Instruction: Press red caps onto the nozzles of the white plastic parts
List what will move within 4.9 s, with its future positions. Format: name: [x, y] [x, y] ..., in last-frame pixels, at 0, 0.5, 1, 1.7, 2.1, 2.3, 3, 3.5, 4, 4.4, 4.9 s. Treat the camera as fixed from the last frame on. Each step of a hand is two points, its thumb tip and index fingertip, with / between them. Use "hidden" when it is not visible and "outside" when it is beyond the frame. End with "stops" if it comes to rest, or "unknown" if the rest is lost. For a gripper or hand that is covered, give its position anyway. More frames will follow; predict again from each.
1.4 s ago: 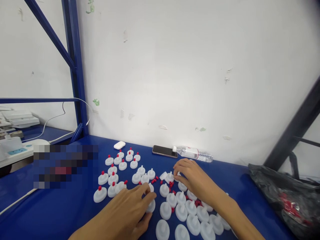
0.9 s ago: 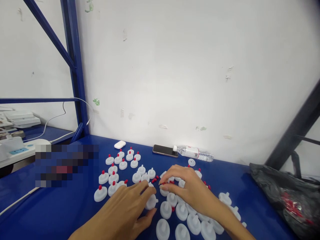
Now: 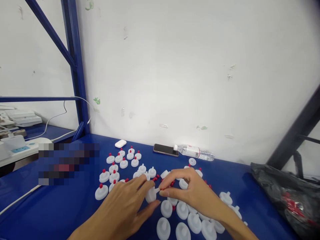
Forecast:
white plastic nozzle part: [151, 194] [152, 194] [154, 195] [156, 205] [159, 206] [160, 204] [176, 165] [207, 160] [207, 174] stops
white plastic nozzle part: [151, 186] [151, 186] [151, 186] [151, 186] [151, 186] [151, 186] [151, 186] [152, 188] [152, 194] [152, 199] [150, 193]
small red cap: [161, 189] [161, 191] [163, 195] [165, 209] [165, 213] [163, 213] hidden hidden hidden hidden hidden
left hand: [153, 200]/[156, 188] [154, 200]/[158, 187] [155, 199]/[160, 189] [163, 217]/[162, 196] [162, 214]/[165, 198] [159, 209]/[166, 197] [146, 186]/[152, 181] [144, 193]/[154, 183] unknown
right hand: [159, 194]/[161, 193] [159, 194]/[159, 192] [163, 207]/[165, 199] outside/[150, 181] outside/[147, 198] outside/[149, 197] [175, 164]/[171, 159] [205, 155]/[203, 156] [211, 168]/[210, 167] [219, 189]/[215, 191] [202, 160]/[197, 158]

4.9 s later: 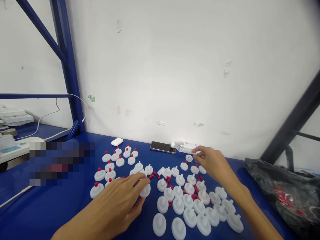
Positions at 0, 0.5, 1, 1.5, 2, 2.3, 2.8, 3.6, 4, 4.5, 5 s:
white plastic nozzle part: [145, 191] [140, 182] [145, 189] [150, 205] [169, 175] [175, 161] [198, 155] [208, 180] stops
white plastic nozzle part: [175, 171] [175, 171] [175, 171] [175, 171] [175, 171] [175, 171] [175, 171] [175, 171] [174, 172] [171, 159] [159, 173]
small red cap: [194, 153] [160, 180] [153, 191] hidden hidden hidden hidden hidden hidden hidden [210, 175]
small red cap: hidden [147, 194] [147, 194] [147, 194] [147, 194] [147, 194] [148, 195] [145, 203] hidden hidden hidden
left hand: [139, 195]/[150, 186] [133, 185]/[147, 174] [137, 192]/[146, 191] [152, 210]/[157, 196] [143, 190]/[152, 181] [139, 184]/[145, 185] [137, 198]/[145, 197] [141, 205]/[143, 209] [140, 205]/[141, 212] [137, 197]/[144, 202] [146, 192]/[155, 188]
right hand: [197, 156]/[193, 154] [157, 186]/[154, 176] [150, 194]/[150, 187] [149, 214]/[137, 182] [161, 176]/[154, 175] [172, 157]/[169, 161] [194, 146]/[196, 151] [210, 169]/[210, 171] [179, 163]/[177, 165] [176, 155]/[179, 161] [166, 165]/[168, 172]

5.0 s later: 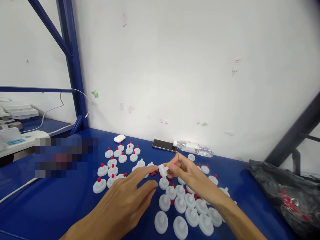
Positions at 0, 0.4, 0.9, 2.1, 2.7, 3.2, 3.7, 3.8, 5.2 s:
white plastic nozzle part: [163, 171] [161, 179] [161, 181] [157, 183] [163, 181] [171, 169] [179, 163] [179, 163] hidden
white plastic nozzle part: [145, 172] [145, 172] [145, 172] [145, 172] [145, 172] hidden hidden hidden [148, 182]
left hand: [149, 189]/[158, 186] [150, 191]/[160, 186] [147, 182]/[158, 181] [153, 195]/[161, 192] [150, 195]/[164, 187] [149, 190]/[162, 174] unknown
right hand: [170, 163]/[171, 170] [158, 184]/[160, 176] [157, 190]/[154, 169] [152, 205]/[151, 174] [154, 199]/[151, 171] [161, 176]/[165, 171] [177, 159]/[176, 160] [179, 160]/[176, 162] [172, 176]/[170, 178]

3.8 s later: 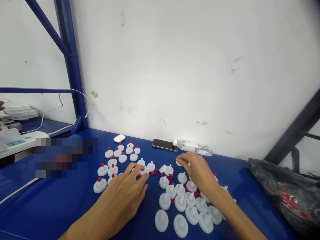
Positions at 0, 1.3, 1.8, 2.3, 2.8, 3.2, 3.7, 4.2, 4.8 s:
white plastic nozzle part: hidden [148, 181] [148, 196] [149, 194] [146, 182] [147, 183] [148, 182] [153, 184] [156, 196]
small red cap: hidden hidden hidden [171, 176] [170, 169] [157, 181] [158, 178] [158, 192] hidden
left hand: [142, 183]/[149, 179] [134, 191]/[153, 185] [147, 200]/[155, 192] [143, 196]/[153, 195] [141, 188]/[153, 182] [145, 187]/[154, 175] [145, 184]/[153, 176] [147, 191]/[160, 179] [140, 198]/[163, 197]
right hand: [178, 159]/[176, 161] [171, 175]/[170, 177] [172, 177]/[171, 181] [174, 173]/[174, 179] [174, 170]/[170, 175] [156, 183]/[156, 182] [158, 177]/[159, 179] [158, 203]/[158, 179] [149, 226]/[143, 210]

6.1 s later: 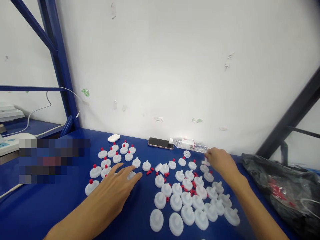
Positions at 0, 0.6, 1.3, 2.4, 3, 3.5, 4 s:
white plastic nozzle part: [131, 175] [131, 178] [134, 174] [143, 179] [142, 179] [147, 189] [161, 167]
small red cap: hidden hidden [194, 173] [154, 181] [152, 182] hidden hidden
left hand: [119, 182]/[141, 176] [119, 186]/[138, 179] [135, 175]/[142, 176] [138, 183]/[152, 174] [143, 183]/[153, 173] unknown
right hand: [208, 154]/[208, 158] [212, 150]/[211, 153] [198, 172]/[195, 174] [153, 187]/[152, 182] [149, 190]/[151, 184] [152, 208]/[138, 184] [159, 170]/[157, 163]

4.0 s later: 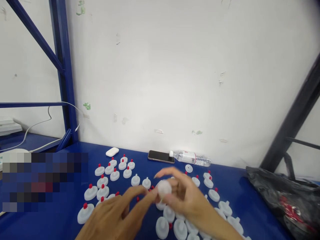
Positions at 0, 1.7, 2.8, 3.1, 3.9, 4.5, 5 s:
white plastic nozzle part: [164, 189] [205, 193] stops
white plastic nozzle part: hidden [186, 174] [166, 199] [156, 211] [173, 173] [177, 169] [190, 171]
left hand: [129, 209]/[153, 192] [124, 218]/[149, 212] [146, 217]/[160, 207] [147, 221]/[160, 207] [139, 216]/[160, 204] [138, 215]/[160, 204] [138, 219]/[161, 205]
right hand: [161, 193]/[159, 183] [188, 172]/[190, 177] [145, 232]/[145, 203] [145, 229]/[143, 202] [176, 176]/[176, 172] [180, 167]/[178, 165] [188, 175]/[190, 179]

